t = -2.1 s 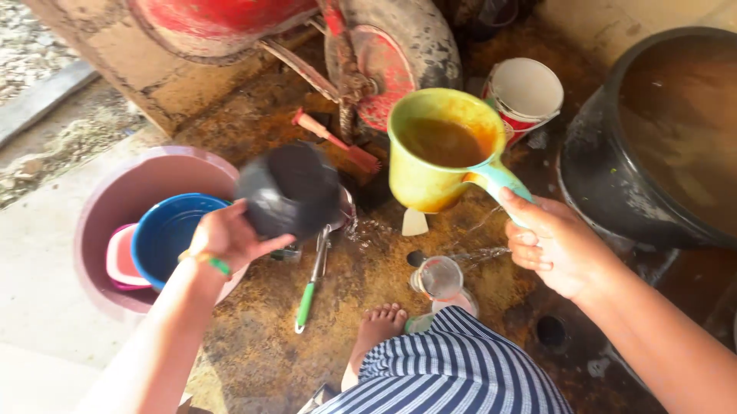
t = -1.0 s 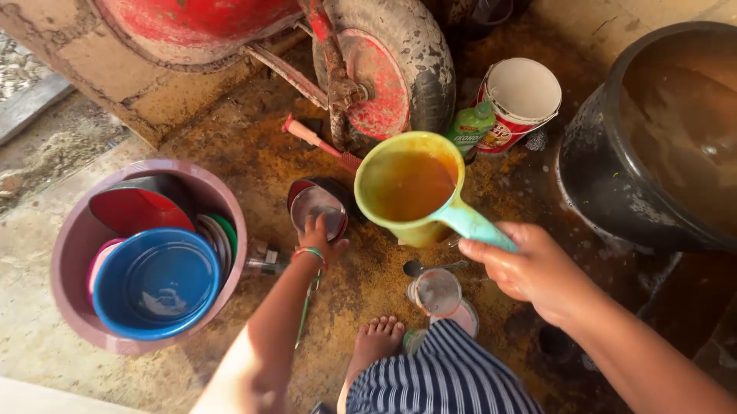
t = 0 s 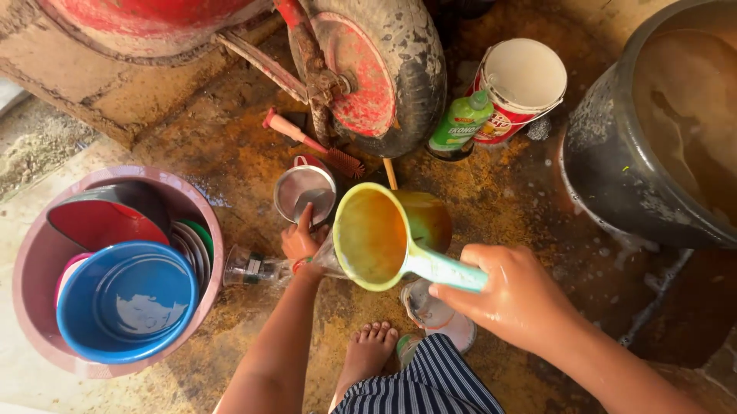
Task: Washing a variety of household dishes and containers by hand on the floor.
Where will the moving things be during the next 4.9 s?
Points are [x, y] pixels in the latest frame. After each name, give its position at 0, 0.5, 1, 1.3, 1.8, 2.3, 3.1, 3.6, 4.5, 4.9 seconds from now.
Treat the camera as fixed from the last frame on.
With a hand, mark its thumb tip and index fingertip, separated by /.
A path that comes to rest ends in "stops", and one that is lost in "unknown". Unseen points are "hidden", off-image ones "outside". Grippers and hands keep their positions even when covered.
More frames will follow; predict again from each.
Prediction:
yellow-green water dipper with teal handle: [386, 235] [409, 203] [419, 212] [393, 209] [520, 149] outside [732, 129] [719, 189] [728, 224] outside
black ribbed bowl with red inside: [306, 193] [333, 217] [370, 260] [373, 253] [371, 258] [470, 259] [554, 207] [534, 216] [539, 245] [562, 242]
metal mesh strainer: [305, 193] [340, 214] [383, 263] [387, 236] [397, 177] [492, 205] [604, 200] [601, 195] [612, 204] [598, 190]
metal spatula with green handle: [285, 307] [284, 304] [300, 306] [309, 288] [325, 251] [403, 263] [471, 193] [444, 159] [465, 215] [482, 216]
left hand: [324, 228]/[305, 203] [324, 266]/[349, 232] [352, 289]/[362, 282] [358, 282]/[357, 272] [354, 238]/[366, 235] [417, 265]/[437, 248] [505, 220]/[500, 218] [488, 222]/[493, 218] [502, 238]/[522, 227] [533, 227]/[552, 176]
right hand: [430, 291]/[458, 279] [441, 266]/[467, 251] [450, 276]/[461, 261] [459, 278]/[457, 264] [554, 215]/[578, 211] [731, 245]/outside outside outside outside outside

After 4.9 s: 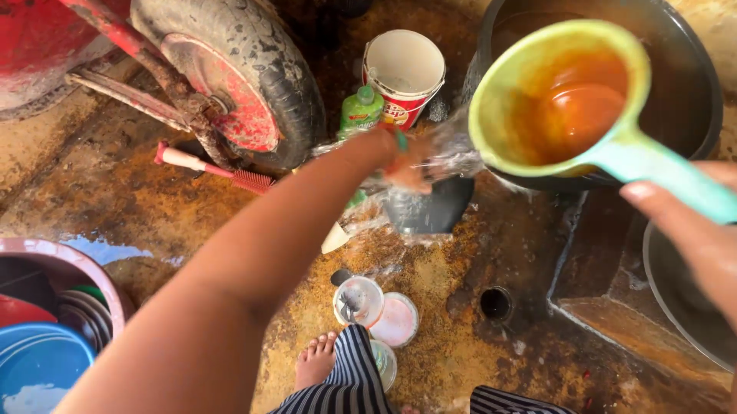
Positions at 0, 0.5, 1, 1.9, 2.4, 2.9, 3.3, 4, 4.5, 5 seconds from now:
yellow-green water dipper with teal handle: [560, 101] [482, 89] [336, 129] [230, 181] [249, 179] [276, 180] [293, 213] [284, 222] [287, 233] [288, 229]
black ribbed bowl with red inside: [428, 205] [361, 178] [102, 277] [52, 290] [31, 293] stops
metal mesh strainer: [443, 149] [310, 125] outside outside stops
metal spatula with green handle: [357, 198] [257, 233] [29, 388] [45, 345] [22, 333] stops
clear plastic cup with green and white label: [170, 310] [170, 310] [170, 310] [170, 310] [217, 301] [251, 295] [247, 308] [247, 308] [252, 304] [251, 320]
metal forks: hidden hidden hidden hidden hidden [153, 308] [153, 308] [169, 307] [114, 314] [112, 320]
left hand: [420, 196]/[430, 144] [314, 166]/[333, 162] [18, 305]/[35, 283] [16, 310]/outside [213, 288]/[176, 275] [221, 309]/[222, 264] [184, 305]/[178, 297] [197, 302]/[198, 300] [225, 294]/[229, 278] [217, 299]/[224, 293]
right hand: [624, 195]/[651, 187] [606, 157]/[601, 168] [463, 176]/[463, 169] [351, 205]/[353, 184] [371, 202]/[373, 184] [388, 207]/[390, 182] [406, 235]/[406, 210] [401, 246]/[398, 219] [400, 250]/[398, 225] [397, 255]/[395, 227]

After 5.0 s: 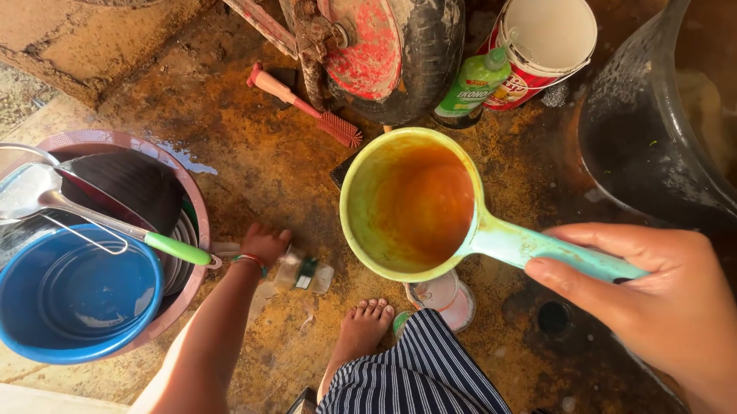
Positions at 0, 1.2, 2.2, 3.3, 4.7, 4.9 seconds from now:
yellow-green water dipper with teal handle: [412, 205] outside [686, 150] [580, 109] [521, 169] [521, 167]
clear plastic cup with green and white label: [302, 273] [450, 167] [515, 185] [387, 92] [102, 297] [102, 297]
metal forks: [228, 248] hidden [477, 216] [354, 224] [160, 261] [160, 261]
left hand: [277, 243]/[283, 239] [434, 171]/[430, 160] [499, 186]/[490, 188] [369, 125]/[355, 110] [232, 152]/[224, 153] [378, 193]/[376, 180]
right hand: [542, 272]/[543, 239] outside outside [655, 214]/[676, 233] [604, 247]/[619, 263] [589, 243]/[605, 256]

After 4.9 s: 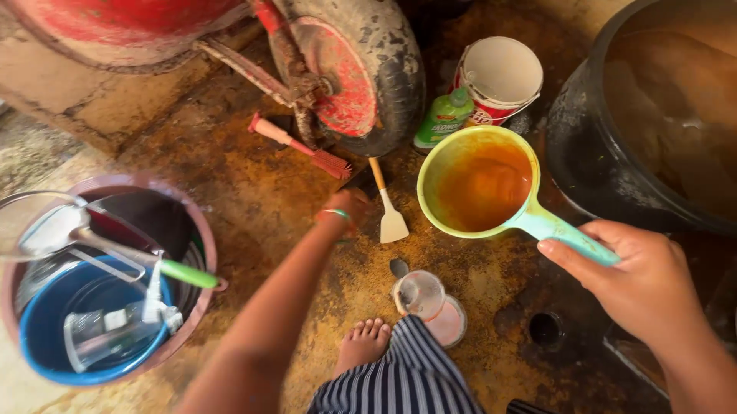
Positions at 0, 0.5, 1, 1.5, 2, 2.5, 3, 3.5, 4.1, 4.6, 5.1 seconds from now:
yellow-green water dipper with teal handle: [479, 183] [494, 216] [530, 141] [535, 155] [486, 165] [434, 187] [435, 197] [426, 210] [447, 208] [491, 227] [496, 202]
white spatula with wooden handle: [386, 202] [404, 212] [424, 218] [413, 197] [205, 228] [107, 184] [102, 220] [95, 236] [152, 254] [203, 260] [203, 260]
metal spoon: [400, 269] [400, 269] [400, 269] [400, 269] [400, 269] [400, 269] [400, 269] [400, 269] [400, 269] [400, 269] [426, 271]
left hand: [364, 216]/[362, 204] [409, 230]/[397, 222] [416, 246]/[419, 248] [431, 225]/[419, 223] [309, 223]/[310, 216] [187, 215]/[180, 214] [180, 215]/[157, 210] [93, 215]/[90, 218] [187, 250]/[136, 242] [394, 277]/[387, 266] [421, 247]/[410, 232]
right hand: [544, 247]/[562, 258] [538, 277]/[565, 265] [580, 244]/[616, 228] [587, 253]/[634, 231] [583, 251]/[589, 251] [526, 264]/[530, 262] [528, 271]/[534, 271] [523, 283]/[526, 273] [542, 285]/[549, 277] [570, 300]/[581, 283] [534, 284]/[556, 271]

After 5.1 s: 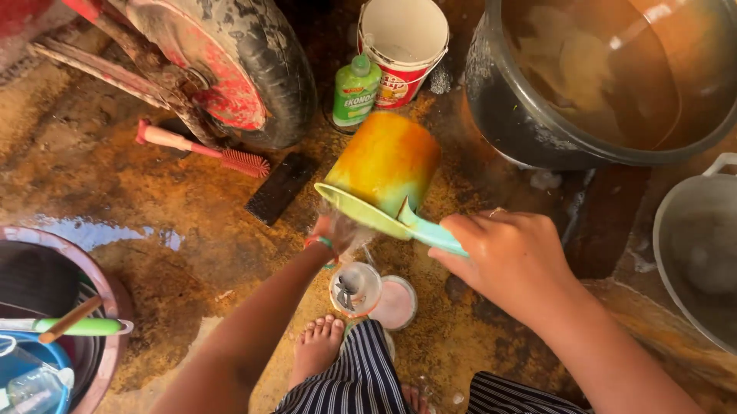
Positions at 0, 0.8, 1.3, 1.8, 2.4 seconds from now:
yellow-green water dipper with teal handle: [380, 175] [559, 86] [533, 127] [503, 175] [490, 201]
tall clear cup with cartoon logo: [355, 289] [353, 301] [351, 204] [350, 199] [362, 226]
left hand: [360, 225]/[347, 212] [357, 289]/[369, 245] [345, 193]/[350, 168] [360, 231]/[362, 190] [340, 183]/[335, 180]
right hand: [436, 256]/[454, 237] [564, 115]/[590, 124] unknown

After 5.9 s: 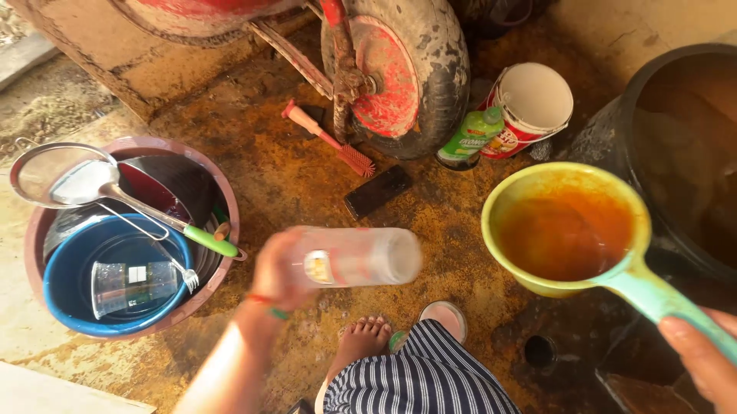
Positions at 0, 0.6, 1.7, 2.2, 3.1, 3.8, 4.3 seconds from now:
yellow-green water dipper with teal handle: [565, 229] [487, 217] [497, 231] [517, 225] [561, 226] [567, 231] [640, 227]
tall clear cup with cartoon logo: [355, 256] [66, 247] [145, 205] [156, 199] [156, 199] hidden hidden
round pinkish plastic lid: [443, 321] [443, 321] [443, 321] [443, 321] [443, 321] [463, 268] [505, 234]
clear plastic cup with green logo: [398, 342] [398, 342] [398, 342] [414, 354] [434, 370] [431, 288] [504, 262]
left hand: [293, 231]/[322, 229] outside [129, 183]/[87, 194] [372, 265]/[380, 254] [417, 310]/[431, 302] [443, 271]/[460, 264] [486, 226]/[481, 235]
right hand: [665, 323]/[661, 322] [624, 314]/[615, 286] [616, 318]/[611, 296] [630, 322]/[624, 297] [677, 333]/[671, 310] [670, 334]/[674, 313] [665, 317]/[705, 299]

